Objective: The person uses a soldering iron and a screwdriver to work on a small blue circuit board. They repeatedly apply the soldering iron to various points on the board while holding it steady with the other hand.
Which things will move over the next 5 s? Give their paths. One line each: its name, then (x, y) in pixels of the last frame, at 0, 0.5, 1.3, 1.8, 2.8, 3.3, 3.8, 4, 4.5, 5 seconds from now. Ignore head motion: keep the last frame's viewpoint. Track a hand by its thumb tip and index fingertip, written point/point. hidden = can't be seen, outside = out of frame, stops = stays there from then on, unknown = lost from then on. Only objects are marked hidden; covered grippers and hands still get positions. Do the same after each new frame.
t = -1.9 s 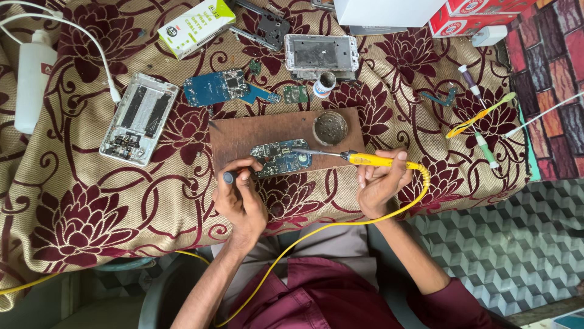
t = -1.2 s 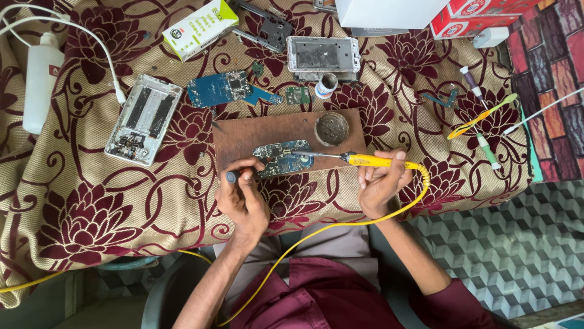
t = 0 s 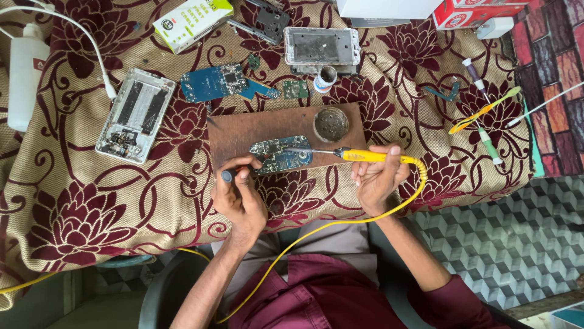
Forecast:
yellow soldering iron: (359, 155) (354, 157) (357, 156) (361, 155) (384, 151) (387, 155) (393, 160) (386, 152) (389, 158) (383, 158)
right hand: (399, 152)/(374, 150) (388, 152)/(369, 155) (392, 150)/(372, 151) (397, 150)/(376, 152) (417, 159)/(400, 155) (416, 162)/(403, 158) (419, 164)/(407, 164) (410, 158)/(397, 153) (418, 156)/(401, 161) (408, 161)/(395, 161)

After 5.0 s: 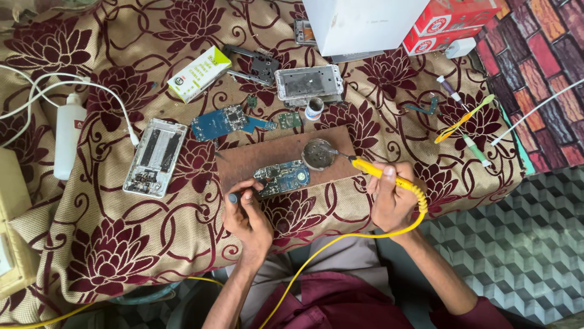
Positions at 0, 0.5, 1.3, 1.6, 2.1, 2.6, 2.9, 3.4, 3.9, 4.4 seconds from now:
yellow soldering iron: (367, 167) (366, 176) (378, 175) (375, 165) (360, 179) (353, 180) (351, 180) (349, 182) (349, 182) (358, 181)
right hand: (388, 167)/(379, 169) (387, 177)/(376, 175) (413, 172)/(404, 178) (419, 156)/(390, 158) (396, 174)/(369, 175) (388, 177)/(363, 176) (387, 177)/(361, 176) (382, 180)/(358, 178) (383, 181)/(359, 179) (393, 178)/(367, 177)

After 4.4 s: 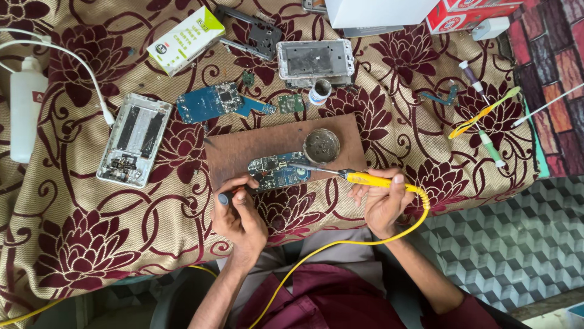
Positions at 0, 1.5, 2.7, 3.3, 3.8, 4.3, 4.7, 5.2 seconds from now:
yellow soldering iron: (362, 179) (342, 189) (333, 183) (318, 195) (307, 170) (304, 161) (300, 162) (336, 168)
screwdriver with dark and orange handle: (229, 196) (209, 206) stops
left hand: (239, 189)/(243, 178) (210, 209)/(217, 196) (210, 206)/(217, 190) (209, 206)/(217, 190) (211, 204)/(218, 190) (211, 207)/(218, 193) (209, 208)/(219, 193) (215, 210)/(221, 195)
right hand: (402, 179)/(373, 175) (379, 191)/(356, 187) (369, 180)/(346, 180) (341, 191)/(330, 194) (319, 154)/(328, 172) (313, 137)/(329, 161) (308, 147)/(320, 168) (371, 153)/(354, 165)

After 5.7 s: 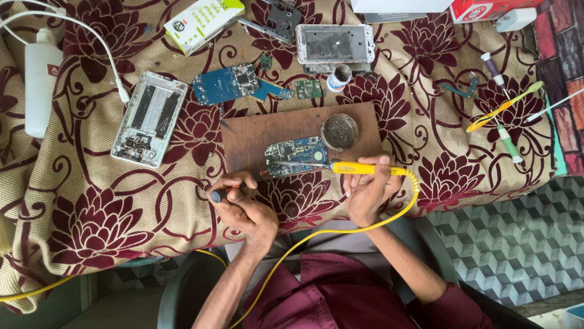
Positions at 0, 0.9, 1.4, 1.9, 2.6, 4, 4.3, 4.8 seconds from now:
yellow soldering iron: (349, 168) (340, 158) (341, 152) (339, 149) (338, 154) (326, 169) (321, 171) (321, 179)
left hand: (231, 190)/(236, 183) (243, 198)/(239, 184) (241, 194)/(238, 184) (238, 190)/(238, 184) (231, 186)/(238, 184) (243, 195)/(240, 187) stops
right hand: (388, 161)/(365, 165) (370, 143)/(356, 157) (366, 136)/(357, 154) (358, 137)/(360, 147) (359, 141)/(360, 160) (347, 157)/(358, 185) (343, 155)/(354, 186) (343, 164)/(348, 185)

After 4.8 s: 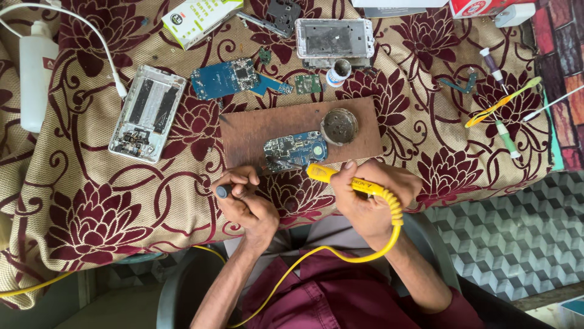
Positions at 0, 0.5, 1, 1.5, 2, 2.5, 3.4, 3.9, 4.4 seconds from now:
yellow soldering iron: (324, 175) (340, 165) (345, 161) (389, 153) (397, 166) (387, 168) (375, 168) stops
screwdriver with dark and orange handle: (227, 189) (229, 188) (229, 189) (228, 186) (229, 151) (245, 146) stops
left hand: (246, 191)/(242, 181) (242, 187)/(244, 181) (245, 189)/(244, 182) (235, 182)/(241, 179) (232, 153)/(242, 144) (246, 149)/(258, 142) (251, 143)/(261, 140) stops
right hand: (347, 159)/(352, 181) (364, 155)/(366, 176) (373, 151)/(368, 170) (412, 142)/(400, 161) (438, 169)/(407, 169) (423, 171)/(402, 167) (405, 168)/(387, 165) stops

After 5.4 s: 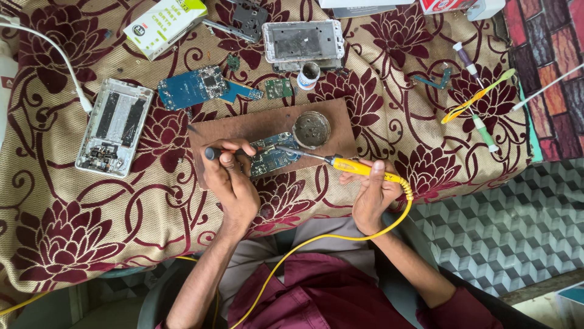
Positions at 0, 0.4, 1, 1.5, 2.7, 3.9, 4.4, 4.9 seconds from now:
yellow soldering iron: (349, 165) (347, 173) (347, 175) (345, 172) (361, 169) (372, 164) (352, 187) (348, 188)
screwdriver with dark and orange handle: (218, 153) (220, 154) (218, 159) (220, 160) (215, 160) (220, 155) (222, 157) (211, 170)
small blue circuit board: (271, 153) (271, 154) (266, 154) (268, 155) (266, 154) (266, 154) (265, 156) (257, 160)
left hand: (224, 152)/(235, 149) (226, 151)/(235, 150) (225, 154)/(234, 153) (221, 155)/(235, 154) (216, 157)/(227, 154) (222, 152)/(232, 151) (226, 157)/(237, 155) (210, 172)/(221, 163)
right hand: (379, 164)/(362, 161) (375, 174)/(365, 178) (379, 176)/(363, 174) (374, 174)/(357, 170) (396, 165)/(372, 164) (411, 169)/(390, 165) (375, 216)/(369, 192) (373, 206)/(362, 191)

